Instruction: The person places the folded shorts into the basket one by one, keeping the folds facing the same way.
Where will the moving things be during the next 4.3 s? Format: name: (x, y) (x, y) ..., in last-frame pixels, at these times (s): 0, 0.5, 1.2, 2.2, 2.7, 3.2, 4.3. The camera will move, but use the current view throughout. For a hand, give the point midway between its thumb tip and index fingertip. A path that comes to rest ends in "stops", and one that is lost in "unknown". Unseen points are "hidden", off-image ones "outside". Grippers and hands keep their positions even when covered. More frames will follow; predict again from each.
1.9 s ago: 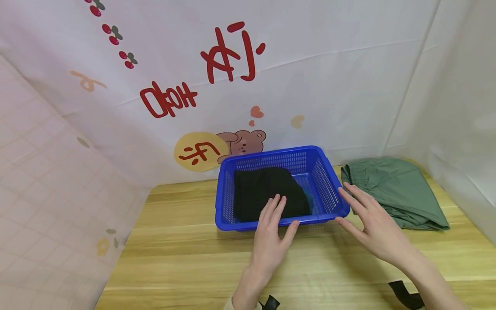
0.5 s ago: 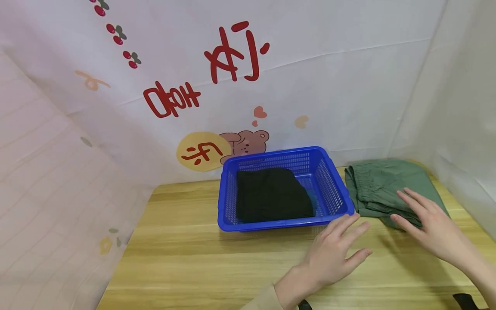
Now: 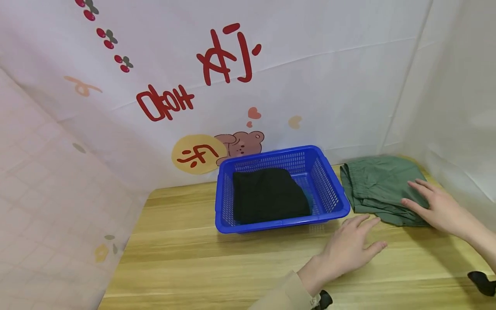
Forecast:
folded green shorts: (387, 189) (387, 189) (391, 201) (399, 217) (404, 234) (397, 252) (354, 268)
left hand: (387, 231) (372, 214) (364, 205) (365, 210) (366, 219) (358, 236) (319, 255)
right hand: (409, 191) (414, 190) (413, 209) (430, 206) (431, 219) (415, 233) (367, 246)

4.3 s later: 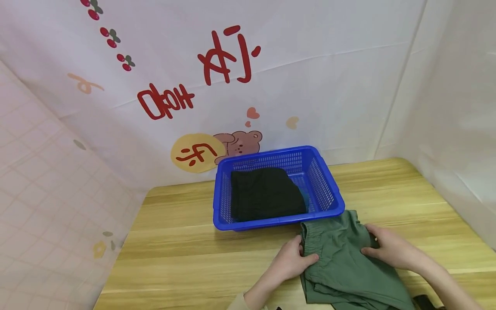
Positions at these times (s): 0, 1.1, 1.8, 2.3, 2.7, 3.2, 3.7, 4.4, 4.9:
folded green shorts: (347, 263) (300, 267) (302, 269) (303, 268) (302, 254) (304, 235) (303, 229) (278, 192) (267, 168)
left hand: (315, 252) (268, 252) (275, 258) (275, 262) (267, 250) (265, 230) (262, 225) (235, 193) (223, 169)
right hand: (361, 244) (324, 254) (324, 259) (328, 257) (331, 242) (338, 221) (337, 215) (311, 175) (298, 147)

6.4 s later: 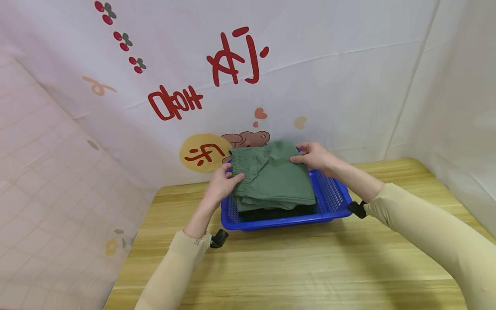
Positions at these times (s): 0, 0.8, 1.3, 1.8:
folded green shorts: (273, 177) (275, 188) stops
left hand: (237, 169) (245, 179) (247, 187) (249, 189)
right hand: (294, 152) (294, 173) (297, 185) (299, 189)

